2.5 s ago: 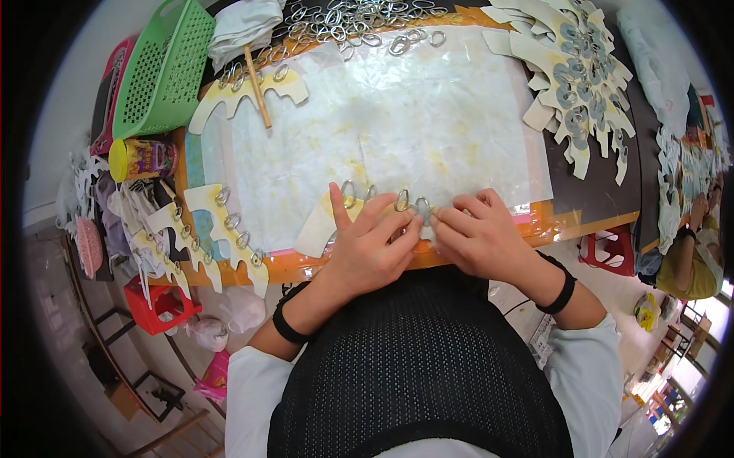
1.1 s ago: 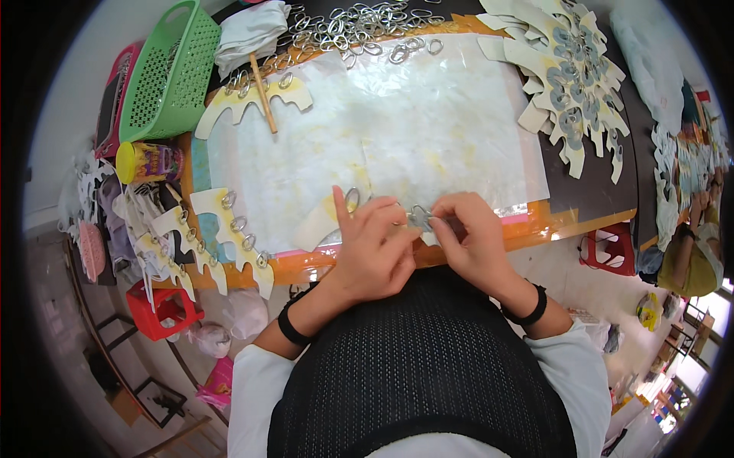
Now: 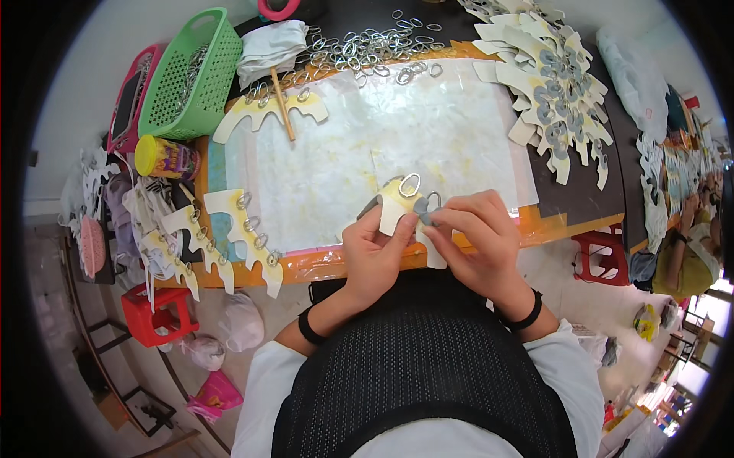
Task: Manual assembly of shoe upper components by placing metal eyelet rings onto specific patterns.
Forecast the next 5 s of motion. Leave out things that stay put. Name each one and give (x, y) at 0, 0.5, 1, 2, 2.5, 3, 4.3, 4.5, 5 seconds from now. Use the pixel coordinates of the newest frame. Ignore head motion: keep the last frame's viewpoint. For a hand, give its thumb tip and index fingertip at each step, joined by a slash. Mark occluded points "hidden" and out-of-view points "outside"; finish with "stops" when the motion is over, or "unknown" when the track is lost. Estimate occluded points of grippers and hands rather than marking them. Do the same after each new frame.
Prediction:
cream scalloped shoe upper piece with metal rings: (404, 204) (401, 205) (395, 201) (392, 216) (397, 206) (402, 217) (386, 216) (384, 215) (391, 209)
left hand: (414, 214)/(418, 204) (412, 217)/(416, 207) (399, 215)/(406, 201) (392, 205)/(401, 208) (416, 217)/(415, 200) (409, 220)/(413, 214) (401, 212)/(401, 206) (397, 211)/(398, 203) (377, 211)/(386, 202)
right hand: (438, 226)/(444, 212) (432, 223)/(435, 209) (417, 236)/(416, 211) (427, 228)/(422, 224) (426, 224)/(425, 224) (437, 216)/(432, 219) (421, 211)/(418, 212) (422, 211)/(417, 209) (433, 218)/(444, 169)

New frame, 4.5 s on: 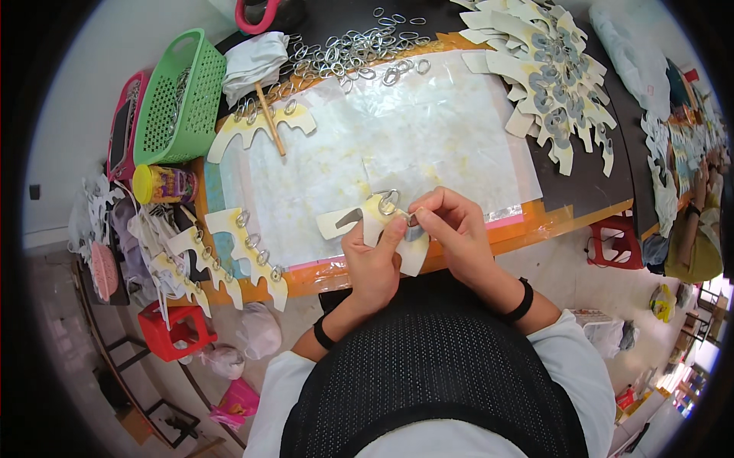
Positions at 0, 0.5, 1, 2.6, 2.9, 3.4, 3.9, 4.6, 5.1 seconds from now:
cream scalloped shoe upper piece with metal rings: (387, 219) (393, 213) (390, 204) (376, 207) (386, 223) (419, 229) (422, 231) stops
left hand: (400, 214)/(400, 205) (379, 216)/(388, 205) (392, 218)/(388, 198) (385, 219)/(373, 198) (386, 244)/(377, 216) (429, 235)/(421, 208) (429, 227)/(433, 210) (429, 230)/(429, 227) (435, 239)/(439, 232)
right hand: (424, 212)/(419, 210) (437, 218)/(444, 167) (429, 210)/(423, 193) (412, 209)/(407, 198) (417, 219)/(419, 213) (443, 215)/(445, 209) (445, 225)/(446, 219) (458, 226)/(448, 218) (465, 232)/(452, 220)

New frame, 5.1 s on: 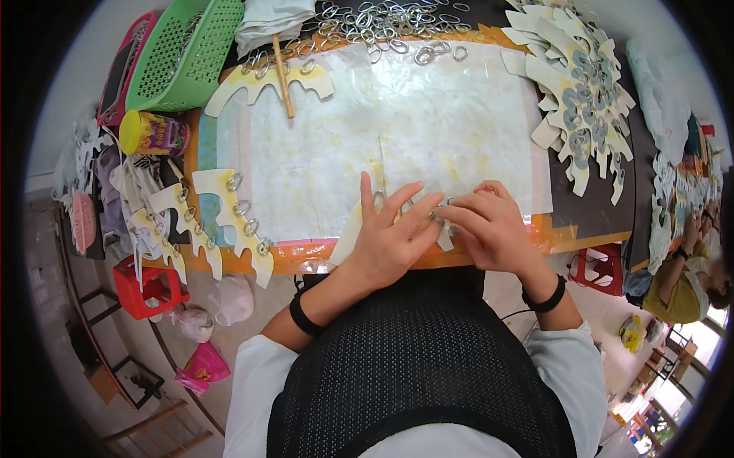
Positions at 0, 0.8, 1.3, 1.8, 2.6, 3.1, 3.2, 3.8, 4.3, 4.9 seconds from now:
left hand: (430, 230)/(436, 223) (426, 226)/(433, 216) (421, 226)/(428, 218) (421, 231)/(431, 217) (416, 232)/(419, 225) (418, 235)/(423, 221) (416, 236)/(421, 221) (420, 241)/(418, 224) (425, 226)/(423, 215) (417, 244)/(425, 223)
right hand: (462, 228)/(452, 214) (463, 226)/(455, 215) (462, 228)/(452, 214) (464, 236)/(448, 220) (455, 230)/(445, 211) (453, 238)/(443, 223) (453, 240)/(445, 223) (454, 235)/(449, 215) (449, 223)/(440, 212) (473, 211)/(468, 198)

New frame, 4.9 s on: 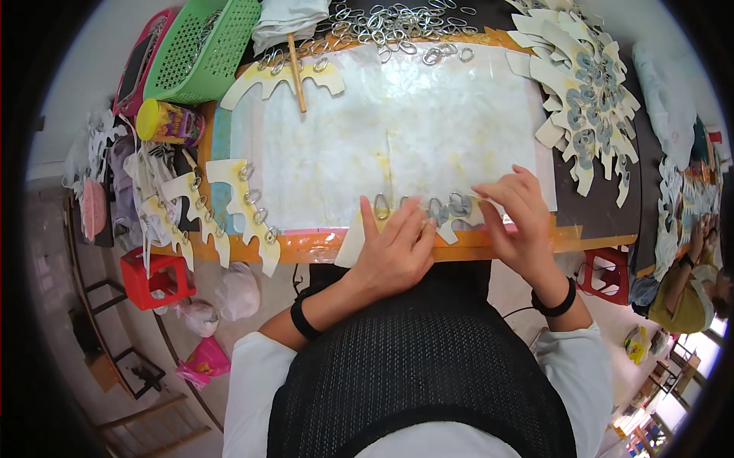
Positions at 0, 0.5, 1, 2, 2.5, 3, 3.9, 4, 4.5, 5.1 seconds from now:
cream scalloped shoe upper piece with metal rings: (423, 214) (416, 205) (401, 224) (406, 210) (392, 192) (387, 191) (387, 203) (389, 204) (403, 213) (410, 216)
left hand: (425, 244)/(432, 222) (415, 258)/(417, 252) (395, 221)/(405, 208) (401, 218)/(406, 203) (394, 202)/(391, 208) (391, 203)/(387, 206) (387, 216)/(380, 210) (386, 228)/(380, 211) (358, 228)/(339, 206) (401, 215)/(416, 201)
right hand: (480, 212)/(475, 197) (447, 215)/(451, 190) (424, 231)/(432, 235) (428, 211)/(425, 211) (425, 195)/(427, 173) (419, 189)/(415, 176) (412, 204)/(412, 194) (414, 203)/(416, 195) (426, 208)/(424, 203) (422, 217)/(421, 210)

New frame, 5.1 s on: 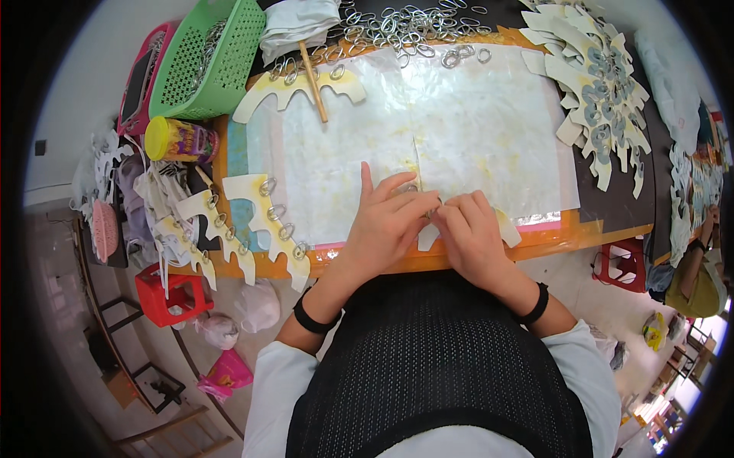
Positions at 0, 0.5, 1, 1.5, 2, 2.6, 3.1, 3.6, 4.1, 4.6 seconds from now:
left hand: (422, 220)/(437, 205) (425, 226)/(430, 222) (422, 228)/(434, 221) (419, 232)/(433, 222) (416, 232)/(432, 221) (420, 236)/(432, 224) (410, 239)/(436, 220) (405, 234)/(414, 228) (404, 228)/(427, 224) (407, 227)/(427, 219)
right hand: (444, 221)/(443, 214) (456, 230)/(443, 215) (463, 232)/(451, 211) (464, 245)/(455, 220) (461, 236)/(452, 211) (463, 250)/(453, 227) (451, 246)/(446, 221) (450, 242)/(441, 214) (446, 248)/(432, 224) (443, 245)/(433, 221)

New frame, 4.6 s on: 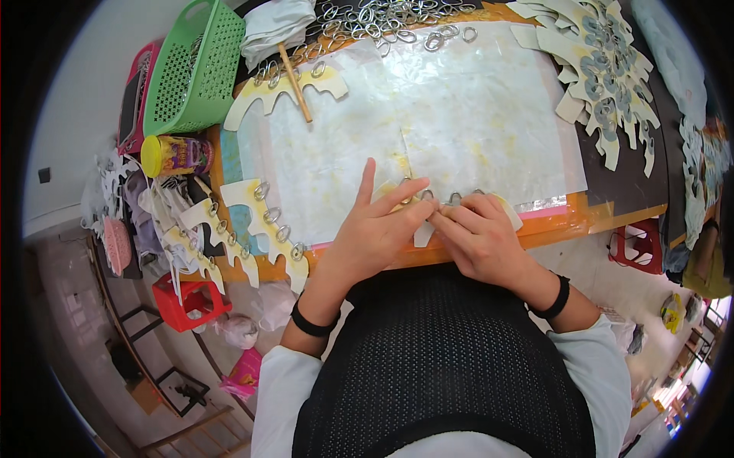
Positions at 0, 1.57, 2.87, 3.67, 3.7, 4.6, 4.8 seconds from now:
cream scalloped shoe upper piece with metal rings: (432, 216) (435, 216) (422, 213) (419, 214) (417, 214) (409, 213) (405, 212)
left hand: (412, 218)/(430, 209) (416, 237)/(431, 219) (414, 215)/(417, 235) (406, 203)/(412, 188) (408, 204)/(412, 187) (423, 209)/(431, 214) (414, 212)/(428, 215)
right hand: (450, 235)/(437, 210) (452, 231)/(448, 220) (444, 222)/(444, 216) (449, 205)/(442, 202) (448, 202)/(442, 201) (448, 222)/(450, 227) (445, 228)/(446, 233)

